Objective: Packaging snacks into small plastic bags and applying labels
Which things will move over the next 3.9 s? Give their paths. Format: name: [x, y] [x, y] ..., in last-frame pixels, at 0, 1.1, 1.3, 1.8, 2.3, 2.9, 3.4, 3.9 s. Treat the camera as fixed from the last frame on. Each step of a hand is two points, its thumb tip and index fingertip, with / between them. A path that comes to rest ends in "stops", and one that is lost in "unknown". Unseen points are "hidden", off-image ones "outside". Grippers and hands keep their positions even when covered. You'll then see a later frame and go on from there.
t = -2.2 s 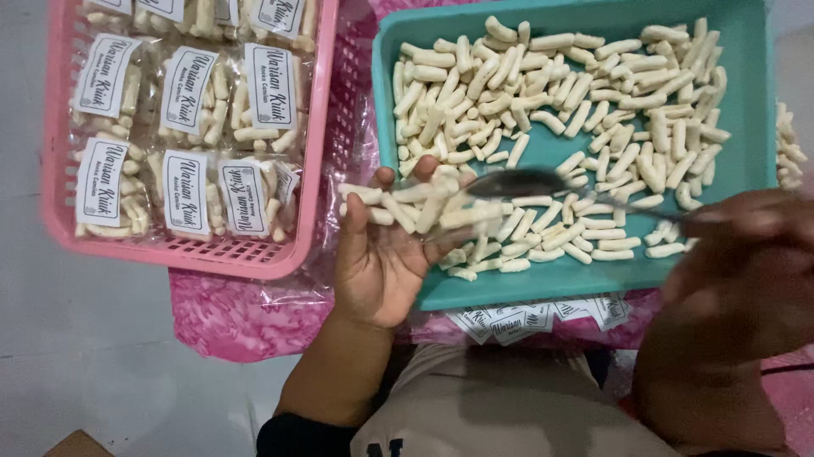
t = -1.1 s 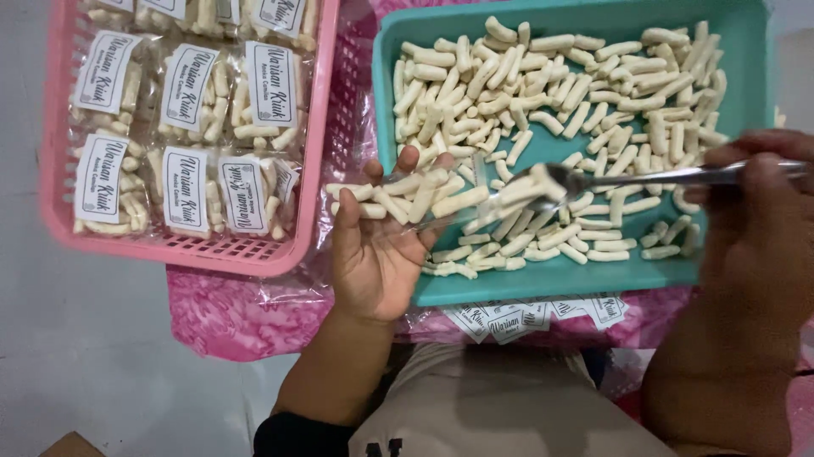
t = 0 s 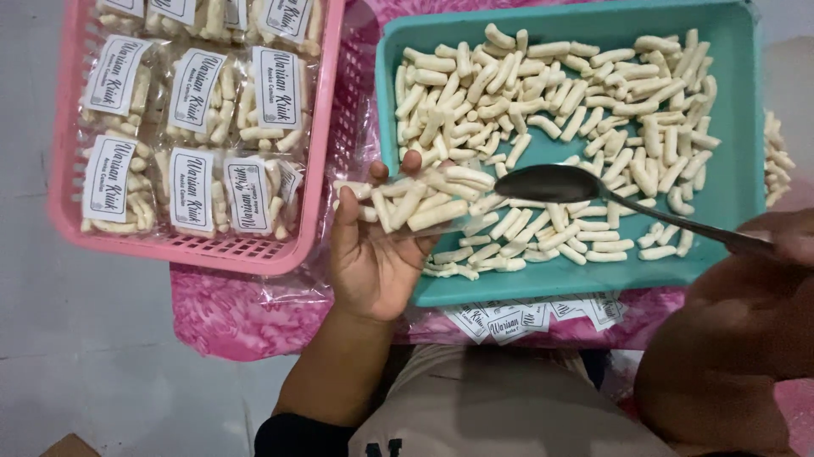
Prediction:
metal spoon: [623, 202] [586, 221] [514, 227] [581, 206] [571, 233] [629, 289] stops
clear plastic bag of snack sticks: [413, 201] [404, 208] [397, 208] [400, 200] [447, 217] [607, 225] [578, 231] [577, 249]
left hand: [346, 194]/[381, 169] [352, 197]/[386, 168] [351, 197]/[384, 168] [352, 192]/[383, 160] [396, 205]/[430, 172] [480, 243]/[476, 160] [510, 262]/[488, 183] [532, 273]/[525, 221]
right hand: [730, 294]/[731, 245] [731, 281]/[748, 265] [657, 310]/[661, 280] [655, 208]/[663, 192] [515, 274]/[546, 224] [718, 228]/[731, 231] [681, 259]/[685, 258] [697, 247]/[711, 237]

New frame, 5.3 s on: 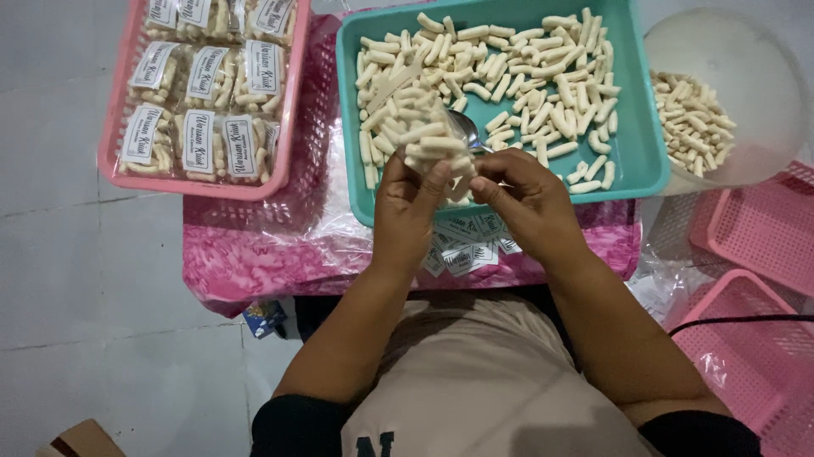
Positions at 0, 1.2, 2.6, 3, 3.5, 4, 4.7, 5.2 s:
clear plastic bag of snack sticks: [426, 137] [446, 109] [418, 78] [403, 79] [393, 78] [413, 103] [416, 113] [415, 117]
left hand: [446, 165]/[439, 149] [449, 153]/[437, 108] [425, 117]/[418, 96] [423, 117]/[412, 120] [400, 109]/[393, 92] [402, 96]/[404, 88] [449, 125]/[432, 93] [439, 117]/[441, 103]
right hand: [474, 181]/[469, 170] [475, 98]/[474, 61] [432, 144]/[435, 114] [438, 145]/[436, 105] [450, 124]/[445, 115] [449, 130]/[448, 119] [464, 120]/[460, 96] [475, 120]/[466, 114]

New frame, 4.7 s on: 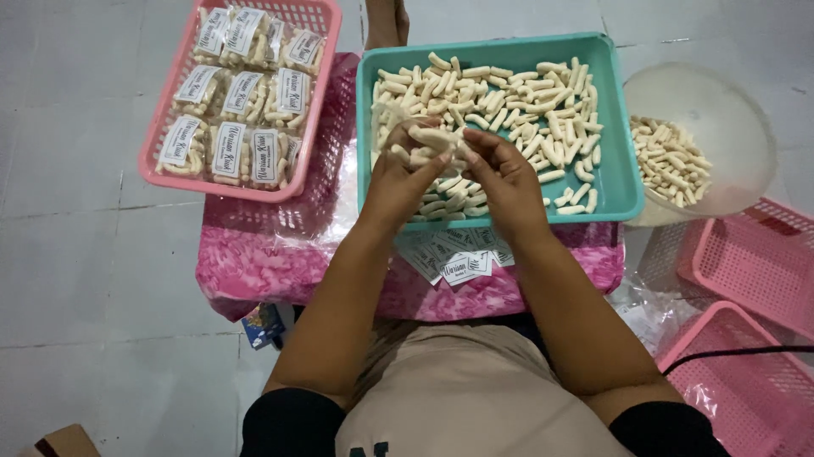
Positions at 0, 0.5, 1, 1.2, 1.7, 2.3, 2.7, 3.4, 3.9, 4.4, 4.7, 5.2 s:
clear plastic bag of snack sticks: [426, 145] [425, 148] [433, 161] [435, 158] [434, 159] [445, 174] [449, 170] [468, 162] [455, 168] [447, 167] [442, 168] [452, 206]
left hand: [454, 154]/[441, 129] [445, 146]/[448, 137] [444, 160]/[448, 142] [439, 161]/[438, 145] [444, 158]/[437, 131] [448, 136]/[456, 116] [446, 129]/[454, 114] [447, 138]/[452, 131] [446, 139]/[447, 136] [440, 138]/[450, 139] [440, 140]/[450, 136] [442, 182]/[454, 176]
right hand: [468, 153]/[465, 134] [477, 154]/[469, 149] [469, 160]/[462, 146] [468, 162]/[472, 134] [467, 161]/[474, 133] [458, 155]/[460, 145] [460, 150]/[461, 136] [474, 120]/[471, 116] [460, 141]/[464, 132] [458, 141]/[460, 134] [461, 146]/[462, 140] [487, 140]/[483, 127]

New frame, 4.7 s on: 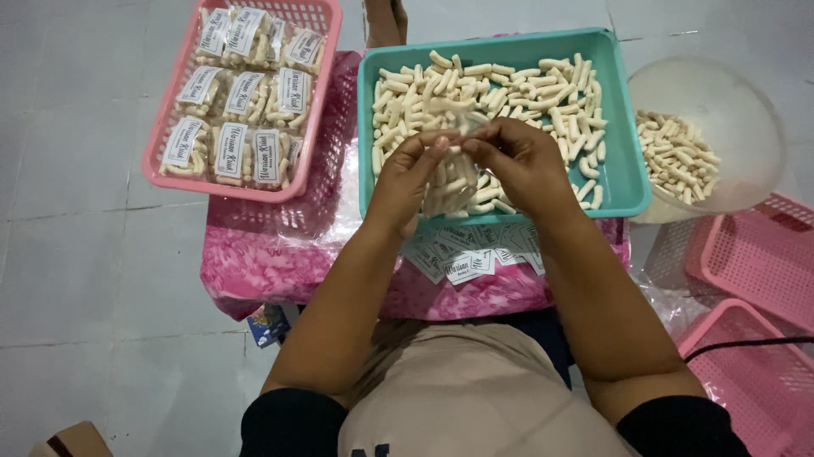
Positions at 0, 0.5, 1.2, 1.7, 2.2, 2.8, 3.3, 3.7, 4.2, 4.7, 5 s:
clear plastic bag of snack sticks: [448, 169] [457, 207] [444, 243] [432, 212] [426, 203] [427, 205] [441, 205] [443, 208] [443, 226] [444, 227] [445, 239]
left hand: [446, 140]/[456, 136] [447, 183]/[460, 176] [443, 221]/[455, 213] [415, 191]/[424, 185] [406, 182]/[410, 169] [407, 183]/[408, 172] [420, 188]/[423, 181] [418, 189]/[423, 180] [431, 200]/[436, 192] [439, 206]/[440, 197] [436, 212]/[443, 207]
right hand: [467, 147]/[468, 140] [493, 141]/[489, 127] [465, 203]/[463, 194] [451, 229]/[452, 199] [442, 231]/[440, 212] [451, 212]/[450, 191] [443, 229]/[455, 193] [442, 232]/[453, 195] [460, 217]/[456, 201] [450, 225]/[454, 204] [457, 228]/[456, 209]

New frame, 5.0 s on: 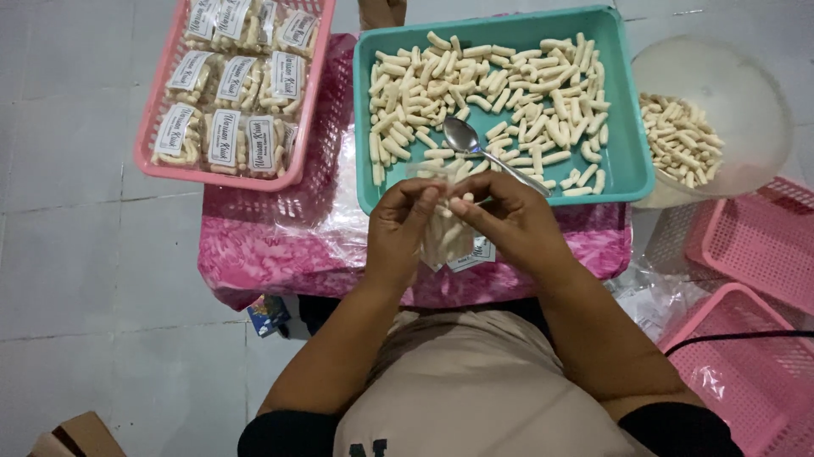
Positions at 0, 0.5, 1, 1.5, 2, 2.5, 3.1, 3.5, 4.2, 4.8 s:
clear plastic bag of snack sticks: [444, 222] [446, 252] [456, 251] [433, 255] [415, 261] [426, 266] [430, 268] [431, 270] [430, 272] [436, 276]
white Warisan Kriuk paper label: hidden hidden hidden [541, 235] [541, 235] [541, 235] [550, 236] [553, 230] [542, 228] [535, 216]
left hand: [434, 194]/[441, 187] [447, 234]/[453, 205] [463, 272]/[469, 246] [434, 288]/[439, 265] [416, 279]/[421, 251] [428, 285]/[432, 250] [430, 286]/[435, 252] [431, 286]/[438, 258] [430, 284]/[439, 256] [434, 290]/[446, 268]
right hand: [456, 210]/[455, 190] [471, 215]/[469, 213] [481, 208]/[481, 208] [528, 205]/[530, 189] [535, 243]/[555, 221] [525, 243]/[552, 221] [555, 236]/[566, 214] [574, 229]/[573, 218] [566, 215]/[559, 211] [551, 209]/[556, 202]

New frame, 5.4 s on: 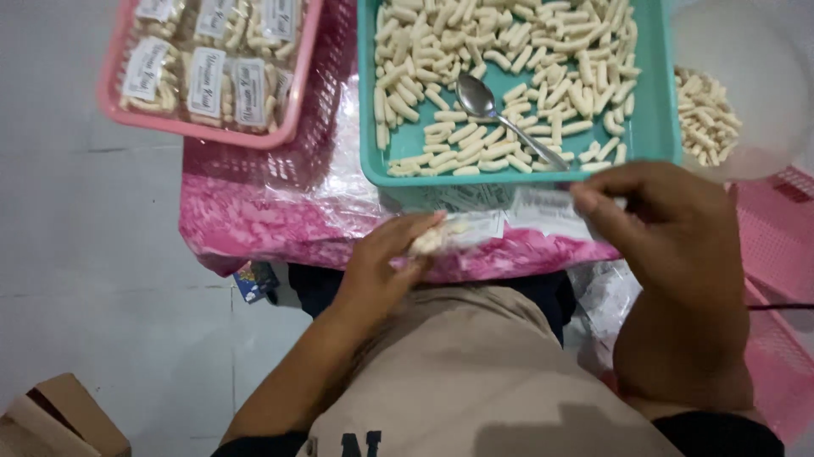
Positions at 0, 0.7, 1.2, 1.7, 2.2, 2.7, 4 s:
clear plastic bag of snack sticks: [439, 236] [418, 219] [406, 213] [459, 232] [450, 238] stops
white Warisan Kriuk paper label: [553, 212] [467, 234] [458, 237] [502, 238] [505, 238] [498, 243] [466, 245]
left hand: [429, 265]/[435, 216] [413, 226]/[420, 203] [410, 220]/[421, 212] [446, 275]/[404, 187] [436, 255]/[433, 214] [429, 246]/[433, 231] [426, 243]/[440, 214]
right hand: [580, 204]/[582, 190] [495, 230]/[497, 216] [474, 255]/[473, 229] [509, 242]/[509, 231] [512, 240]/[511, 218] [520, 249]/[519, 237] [494, 239]/[496, 231]

